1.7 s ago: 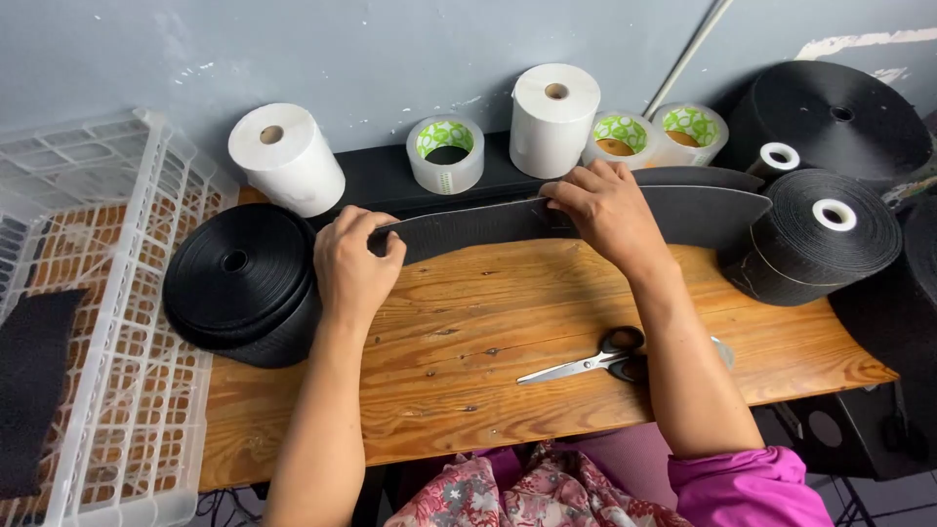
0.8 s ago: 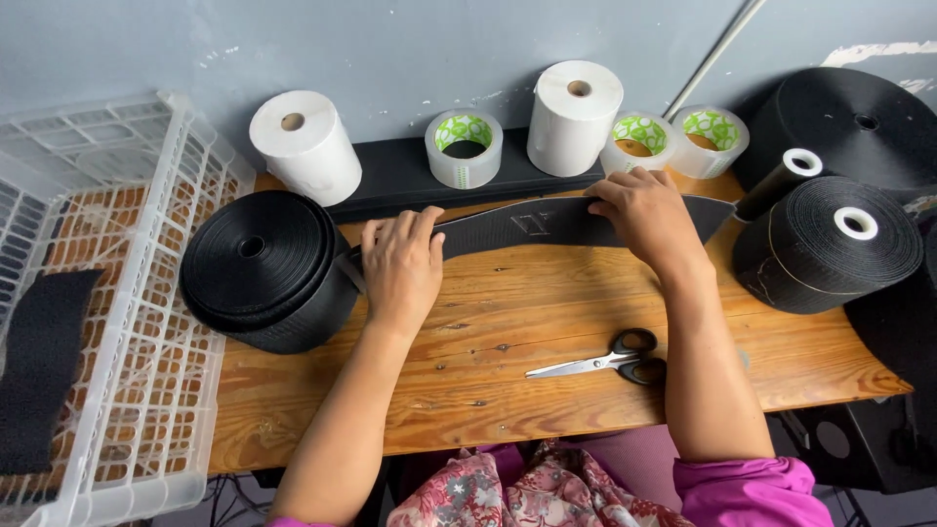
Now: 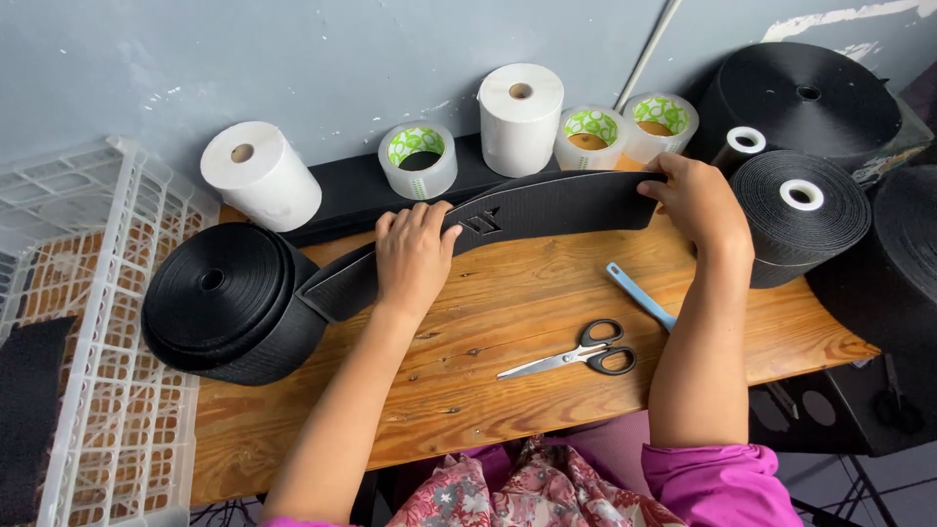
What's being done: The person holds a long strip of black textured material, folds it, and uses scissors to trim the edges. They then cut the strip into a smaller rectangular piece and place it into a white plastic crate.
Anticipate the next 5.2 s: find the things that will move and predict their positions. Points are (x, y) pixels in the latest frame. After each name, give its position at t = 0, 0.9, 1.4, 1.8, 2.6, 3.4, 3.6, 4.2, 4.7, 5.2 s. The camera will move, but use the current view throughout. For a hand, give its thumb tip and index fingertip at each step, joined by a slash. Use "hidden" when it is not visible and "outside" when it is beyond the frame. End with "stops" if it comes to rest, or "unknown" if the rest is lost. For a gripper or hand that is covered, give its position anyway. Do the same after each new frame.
long black textured strip: (486, 218) (489, 227) (485, 229) (486, 229) (486, 232) (492, 233) (496, 234) (524, 218) (530, 219) (514, 221)
left hand: (457, 229)/(447, 211) (465, 227)/(462, 220) (460, 227)/(467, 218) (462, 228)/(471, 217) (462, 228)/(473, 214) (469, 229)/(478, 218) (472, 229)/(481, 218) (436, 226)/(433, 218) (437, 233)/(434, 222) (400, 230)/(397, 214)
right hand: (644, 190)/(644, 177) (644, 190)/(649, 180) (645, 193)/(653, 179) (648, 192)/(661, 179) (647, 197)/(657, 189) (588, 197)/(594, 169) (542, 215)/(542, 202) (577, 192)/(579, 189) (540, 204)/(546, 201) (532, 206)/(541, 197)

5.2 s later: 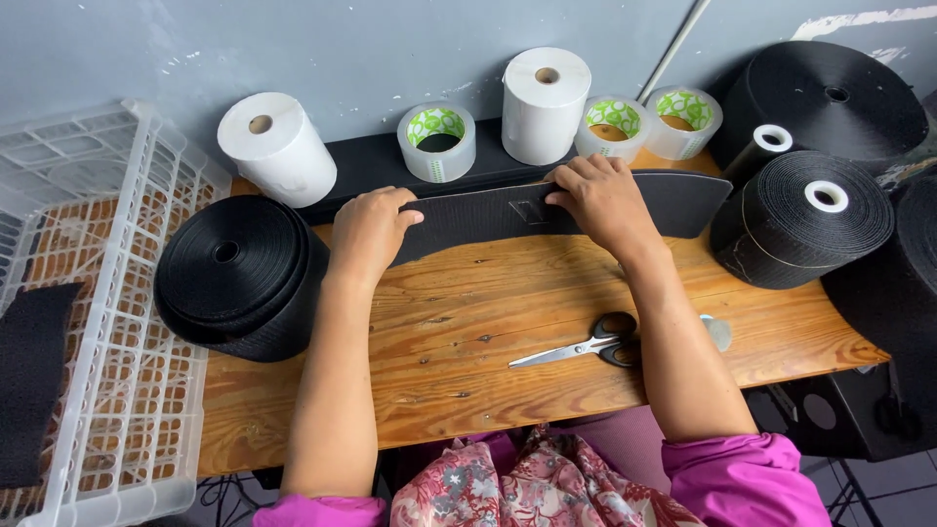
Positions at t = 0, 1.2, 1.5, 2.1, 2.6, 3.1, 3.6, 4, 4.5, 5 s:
long black textured strip: (533, 211) (539, 205) (553, 188) (554, 186) (561, 183) (554, 232) (542, 314) (508, 297) (473, 305) (482, 311)
left hand: (417, 214)/(416, 198) (414, 211)/(416, 202) (404, 186)/(392, 161) (388, 162)/(376, 145) (402, 171)/(397, 153) (381, 171)/(379, 160) (436, 173)/(443, 182) (438, 148)/(447, 143) (464, 173)/(466, 180) (474, 189)/(472, 202)
right hand: (551, 197)/(562, 188) (554, 191)/(564, 191) (570, 178)/(581, 172) (581, 168)/(590, 166) (579, 168)/(585, 161) (582, 216)/(585, 213) (565, 306)/(568, 316) (522, 281)/(522, 291) (468, 265)/(473, 266) (521, 195)/(526, 178)

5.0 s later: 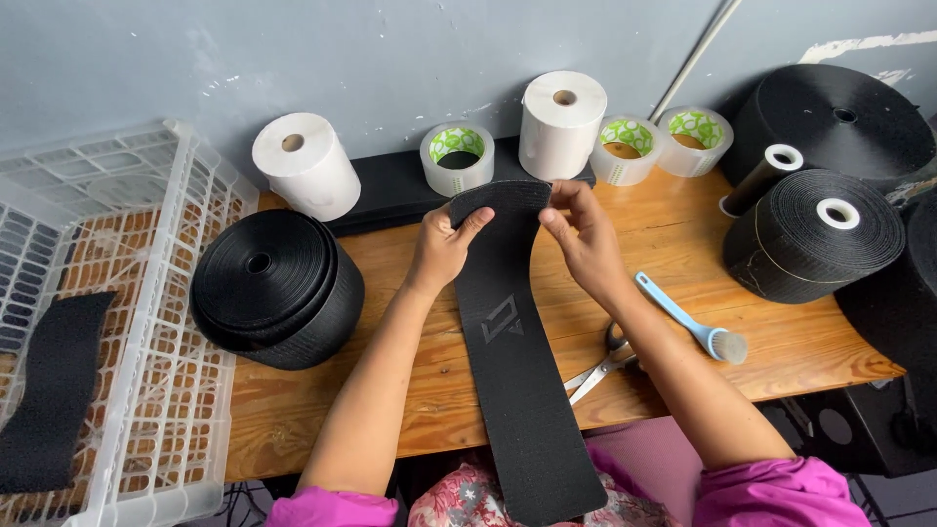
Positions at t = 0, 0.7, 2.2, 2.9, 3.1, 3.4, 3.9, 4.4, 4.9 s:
left hand: (495, 203)/(492, 216) (509, 196)/(486, 232) (496, 214)/(498, 225) (497, 201)/(484, 232) (502, 203)/(487, 234) (502, 208)/(487, 236) (501, 211)/(494, 233) (502, 209)/(509, 211) (499, 212)/(505, 209)
right hand: (541, 209)/(546, 193) (550, 195)/(558, 168) (504, 186)/(477, 173) (524, 193)/(525, 171) (527, 192)/(526, 178) (531, 193)/(531, 179) (533, 193)/(532, 183) (543, 189)/(536, 185) (546, 189)/(536, 182)

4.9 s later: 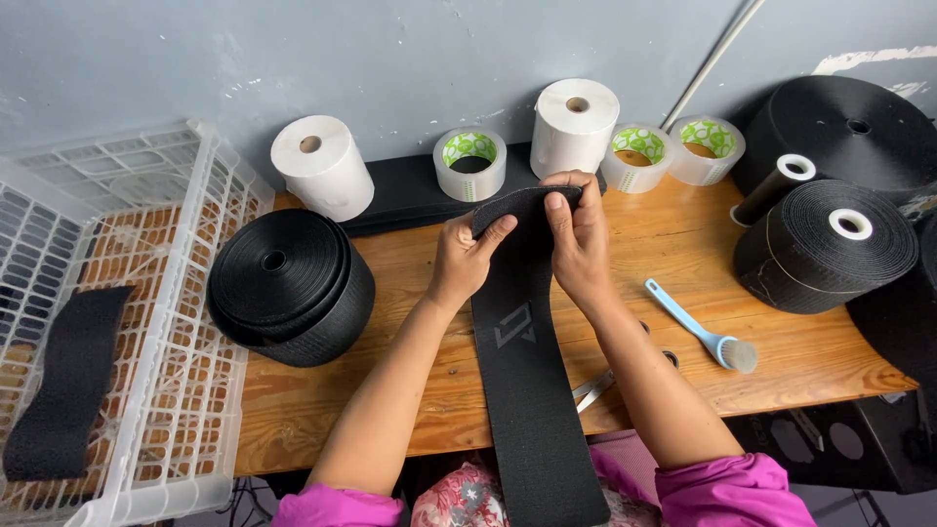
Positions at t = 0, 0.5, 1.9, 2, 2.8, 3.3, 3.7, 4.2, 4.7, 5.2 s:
long black textured strip: (515, 328) (514, 327) (512, 327) (514, 328) (517, 328) (531, 321) (537, 316) (533, 315) stops
left hand: (512, 214)/(518, 211) (501, 215)/(506, 213) (499, 205)/(502, 215) (501, 206)/(504, 217) (478, 205)/(483, 197) (463, 182)/(463, 166) (459, 178)/(457, 168) (458, 177)/(454, 168) (462, 190)/(463, 185) (470, 188)/(477, 181)
right hand: (559, 191)/(550, 184) (558, 192)/(558, 195) (555, 203)/(551, 193) (558, 199)/(553, 195) (544, 207)/(534, 194) (527, 207)/(526, 201) (535, 196)/(520, 195) (536, 198)/(513, 202) (536, 203)/(520, 217) (534, 205)/(529, 229)

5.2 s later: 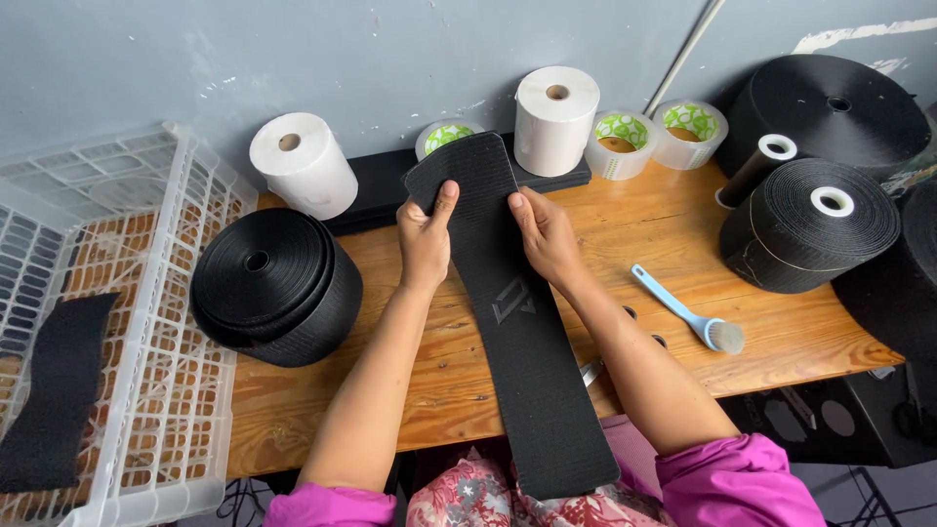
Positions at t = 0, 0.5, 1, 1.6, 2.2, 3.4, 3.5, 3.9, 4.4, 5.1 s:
long black textured strip: (514, 303) (501, 303) (500, 306) (504, 301) (472, 243) (445, 194) (429, 200) (415, 186) (449, 193) (444, 189)
left hand: (452, 181)/(459, 174) (467, 187)/(471, 203) (480, 205)/(482, 211) (425, 169)/(425, 157) (305, 113)/(312, 118) (278, 119)/(292, 134) (265, 135)/(283, 144) (273, 107)/(295, 126) (289, 116)/(314, 126) (297, 121)/(323, 135)
right hand: (518, 195)/(514, 220) (529, 182)/(520, 172) (546, 178)/(544, 176) (499, 211)/(497, 189) (518, 262)/(501, 208) (566, 336)/(569, 322) (577, 343)/(570, 339) (650, 431)/(608, 435) (621, 320)/(673, 275) (647, 310)/(634, 318)

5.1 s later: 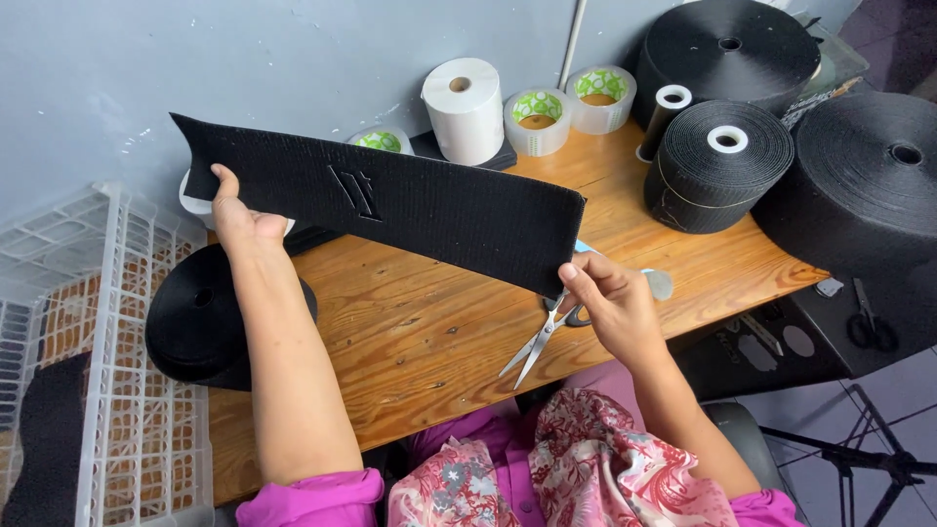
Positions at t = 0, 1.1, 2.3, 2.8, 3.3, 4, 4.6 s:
long black textured strip: (360, 193) (346, 209) (353, 214) (338, 255) (331, 253) (320, 261) (338, 244)
left hand: (212, 155)/(246, 163) (217, 155)/(244, 161) (223, 156)/(250, 160) (225, 167)/(208, 154) (216, 172)/(184, 156) (202, 177)/(174, 158) (189, 174)/(170, 160)
right hand: (566, 270)/(557, 279) (551, 289)/(552, 300) (555, 297)/(558, 290) (541, 366)/(525, 340) (543, 350)/(536, 338) (529, 361)/(533, 352) (543, 335)/(552, 331)

